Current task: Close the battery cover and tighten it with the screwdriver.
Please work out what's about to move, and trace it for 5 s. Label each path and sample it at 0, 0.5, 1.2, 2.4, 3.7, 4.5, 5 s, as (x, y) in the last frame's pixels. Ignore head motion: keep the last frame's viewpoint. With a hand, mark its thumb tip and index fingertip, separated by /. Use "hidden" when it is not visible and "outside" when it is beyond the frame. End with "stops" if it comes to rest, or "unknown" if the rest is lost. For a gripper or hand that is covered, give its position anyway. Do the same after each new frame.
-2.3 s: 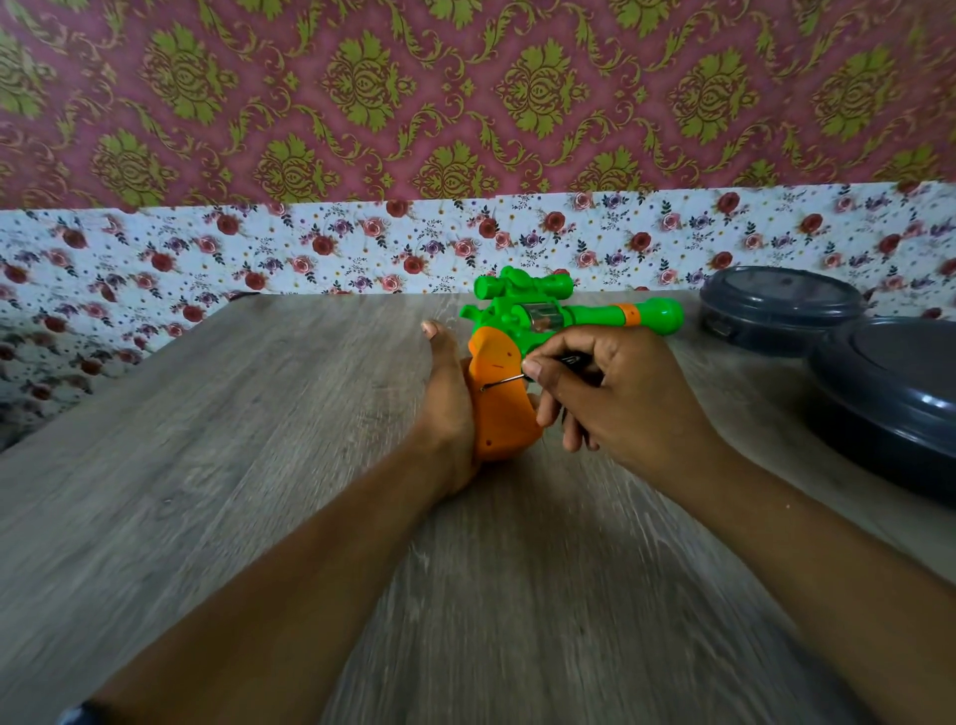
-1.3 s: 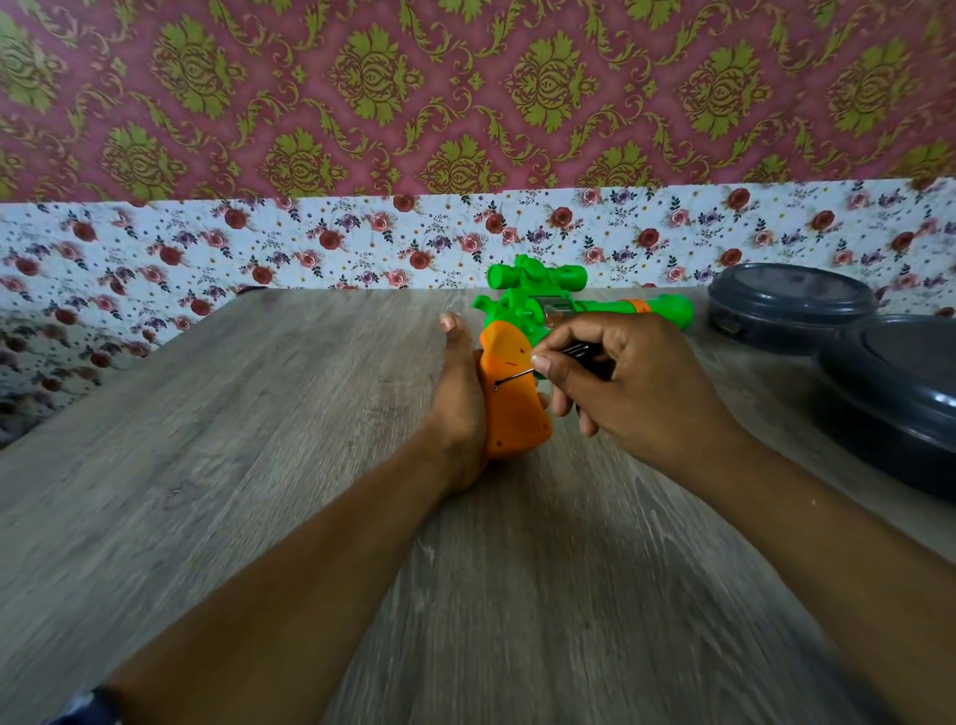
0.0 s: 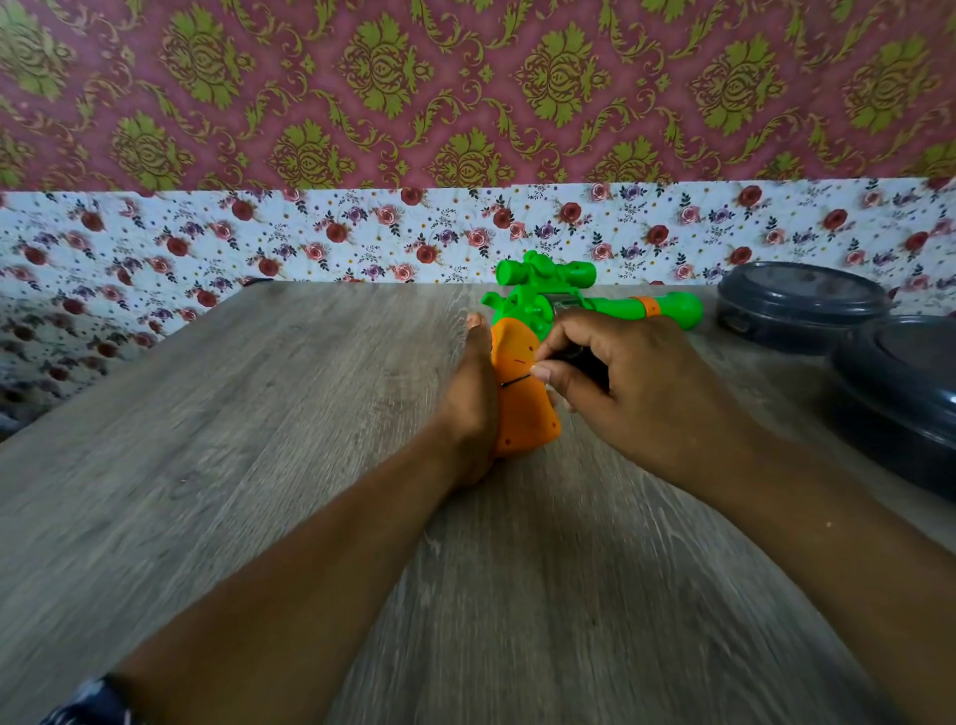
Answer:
small black screwdriver: (556, 360) (549, 362) (562, 359) (557, 367) (552, 362) (532, 381) (533, 384)
left hand: (477, 318)/(546, 352) (486, 316)/(552, 344) (487, 316)/(543, 341) (489, 319)/(563, 346) (483, 304)/(539, 327) (495, 328)/(565, 357) (489, 329)/(555, 345)
right hand: (529, 363)/(533, 368) (542, 346)/(549, 354) (522, 358)/(547, 369) (520, 369)/(563, 380) (534, 359)/(543, 346) (522, 366)/(531, 358) (519, 361)/(556, 360)

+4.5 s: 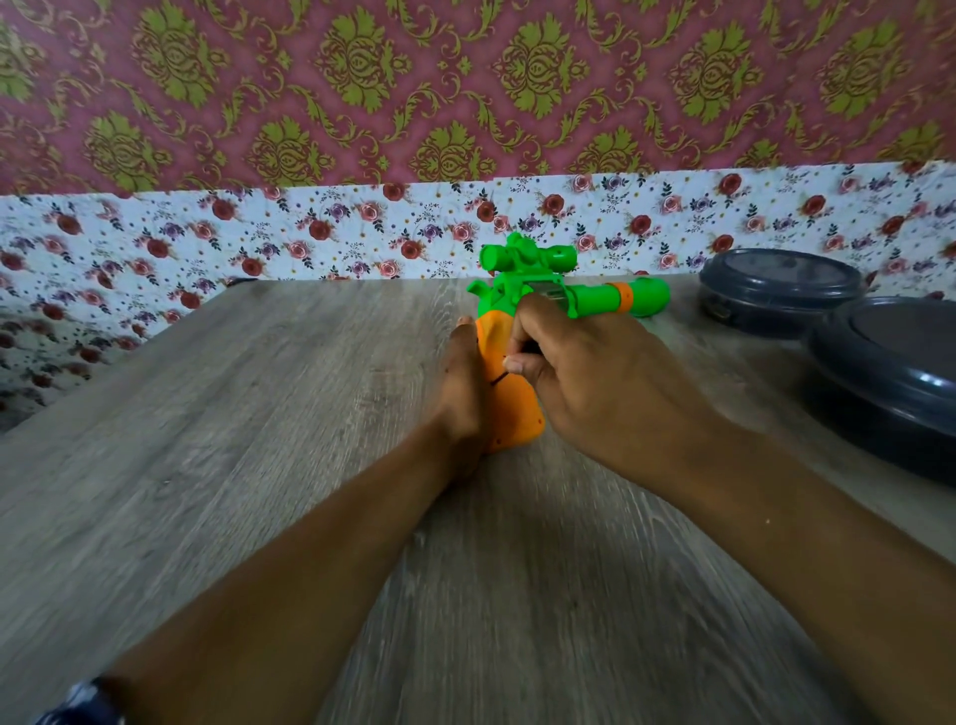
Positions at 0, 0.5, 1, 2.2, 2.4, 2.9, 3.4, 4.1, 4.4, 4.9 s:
green and orange toy gun: (520, 296) (522, 299) (521, 298) (520, 302) (519, 301) (518, 300) (521, 303) (514, 303) (520, 302) (514, 316)
small black screwdriver: (511, 371) (513, 374) (502, 374) (526, 353) (527, 352) (526, 355) (547, 341) (532, 359) (552, 359) hidden
left hand: (477, 321)/(547, 347) (470, 321)/(537, 336) (487, 321)/(529, 332) (486, 307)/(517, 335) (487, 305)/(515, 339) (463, 320)/(484, 334) (444, 286)/(480, 328) (460, 286)/(497, 323) (458, 316)/(515, 383) (473, 353)/(490, 360)
right hand: (500, 356)/(510, 348) (497, 351)/(535, 349) (501, 365)/(502, 345) (513, 356)/(508, 353) (516, 356)/(511, 354) (513, 362)/(509, 346) (535, 335)/(537, 343) (502, 355)/(515, 359) (526, 353)/(531, 364) (477, 424)/(509, 337)

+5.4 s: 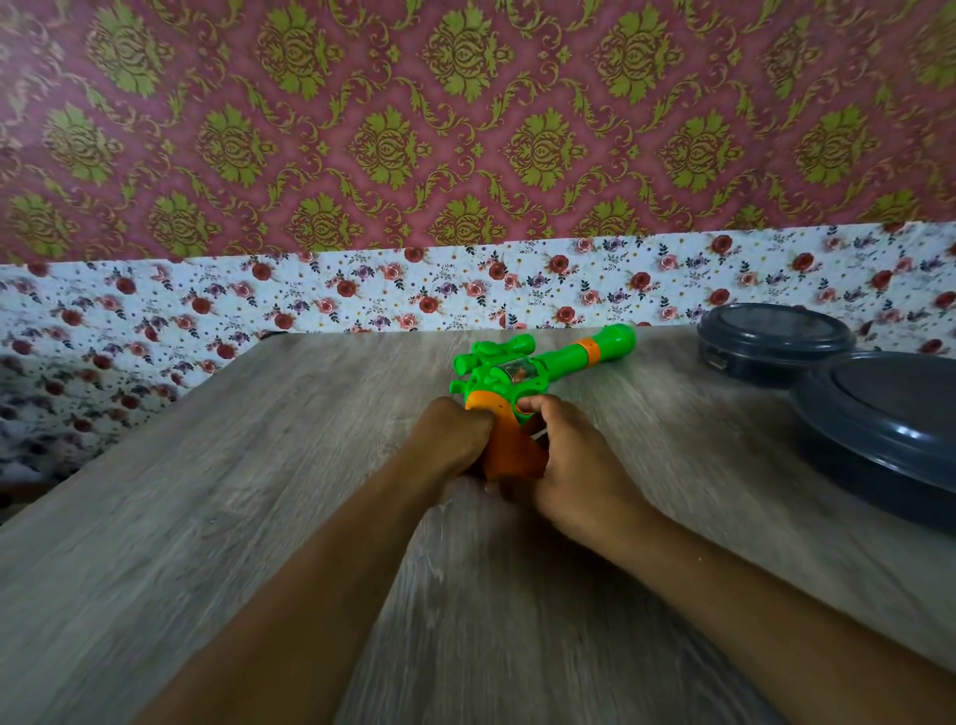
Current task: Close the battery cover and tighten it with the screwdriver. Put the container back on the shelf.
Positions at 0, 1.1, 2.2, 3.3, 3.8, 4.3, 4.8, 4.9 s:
small black screwdriver: hidden (604, 454) hidden hidden outside outside outside (951, 383)
small round grey container: (774, 341) (774, 341) (774, 341) (774, 341) (764, 338) (764, 317) (613, 294) (558, 299)
large round grey container: (890, 431) (890, 431) (890, 431) (923, 469) (905, 501) (905, 500) (800, 456) (756, 454)
left hand: (487, 410)/(484, 430) (551, 454)/(514, 406) (550, 443)/(518, 404) (778, 334)/(731, 341) (771, 334)/(747, 383) (747, 306)/(753, 318) (579, 301)/(588, 301) (524, 309)/(530, 315)
right hand: (479, 480)/(513, 389) (606, 460)/(585, 435) (615, 446)/(602, 474) outside outside outside outside (900, 338)/outside

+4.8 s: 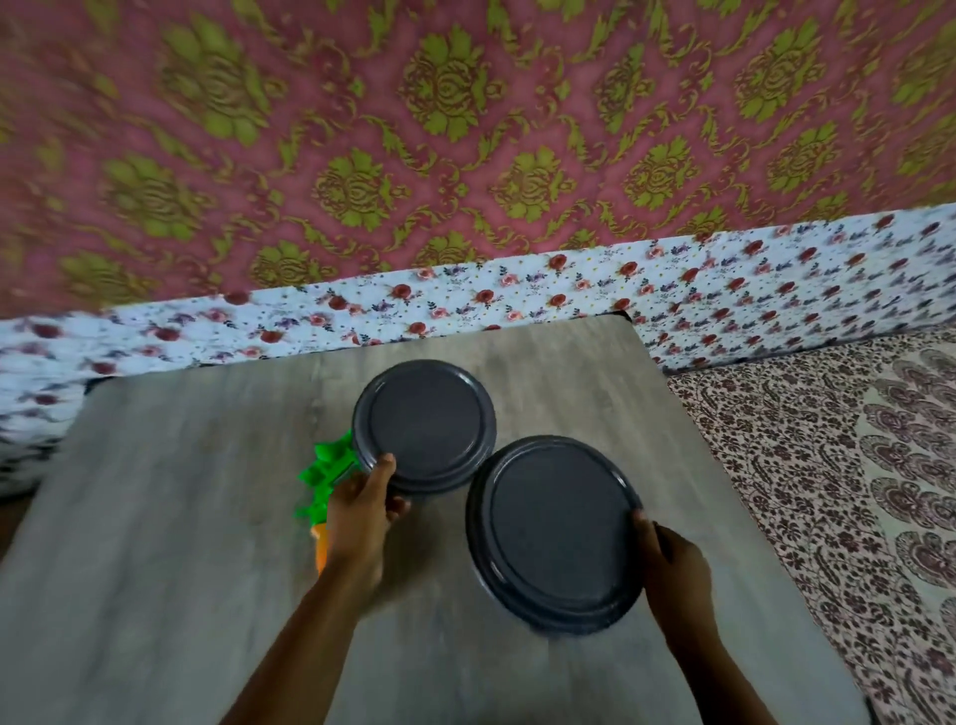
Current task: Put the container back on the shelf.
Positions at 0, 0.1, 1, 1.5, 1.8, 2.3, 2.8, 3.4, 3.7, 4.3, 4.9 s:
small black screwdriver: (648, 519) (631, 523) (454, 561) (180, 635) outside outside outside outside outside outside outside
small round grey container: (424, 425) (373, 446) (90, 630) outside outside outside outside outside outside outside outside
large round grey container: (556, 531) (519, 546) (350, 578) (49, 679) outside outside outside outside outside outside outside
left hand: (389, 456)/(392, 470) (337, 484)/(340, 504) (25, 721)/outside outside outside outside outside outside outside outside outside
right hand: (637, 510)/(654, 566) (598, 517)/(607, 573) (430, 533)/(439, 592) (135, 617)/(171, 669) outside outside outside outside outside outside outside

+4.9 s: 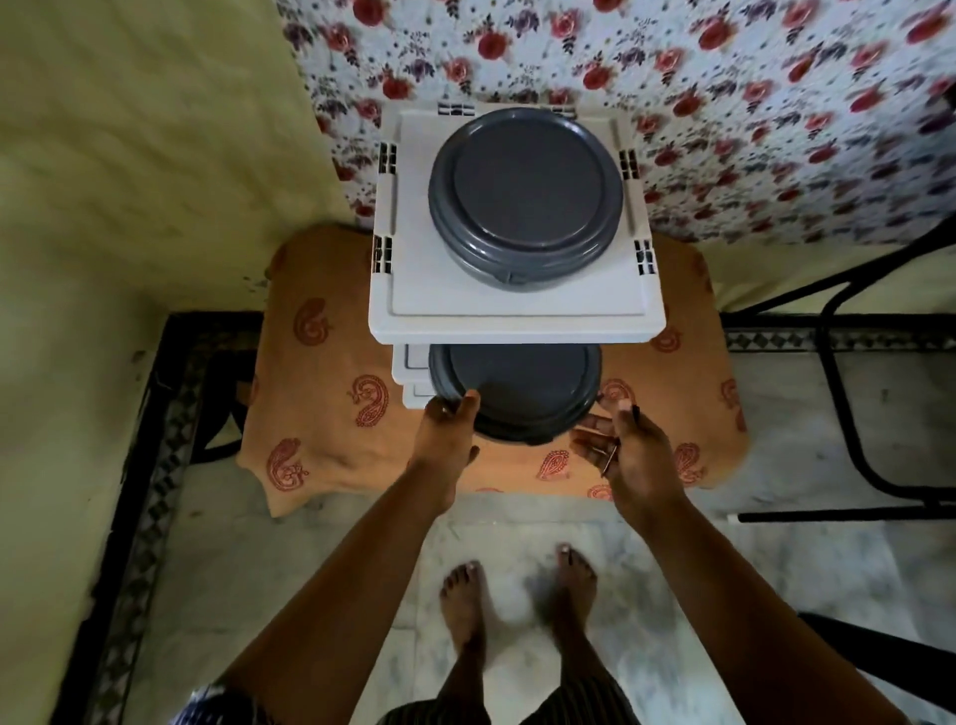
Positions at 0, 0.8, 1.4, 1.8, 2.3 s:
small black screwdriver: (624, 433) (700, 338) (738, 236) (453, 238) hidden
small round grey container: (524, 194) (524, 194) (565, 191) stops
large round grey container: (515, 381) (564, 345) stops
left hand: (471, 391)/(469, 395) (461, 344)/(445, 292) (533, 292)/(476, 219) (421, 349)/(370, 273) (423, 362)/(366, 275)
right hand: (617, 401)/(590, 396) (668, 313)/(635, 326) (722, 191)/(677, 238) (446, 237)/(421, 214) (437, 257)/(411, 203)

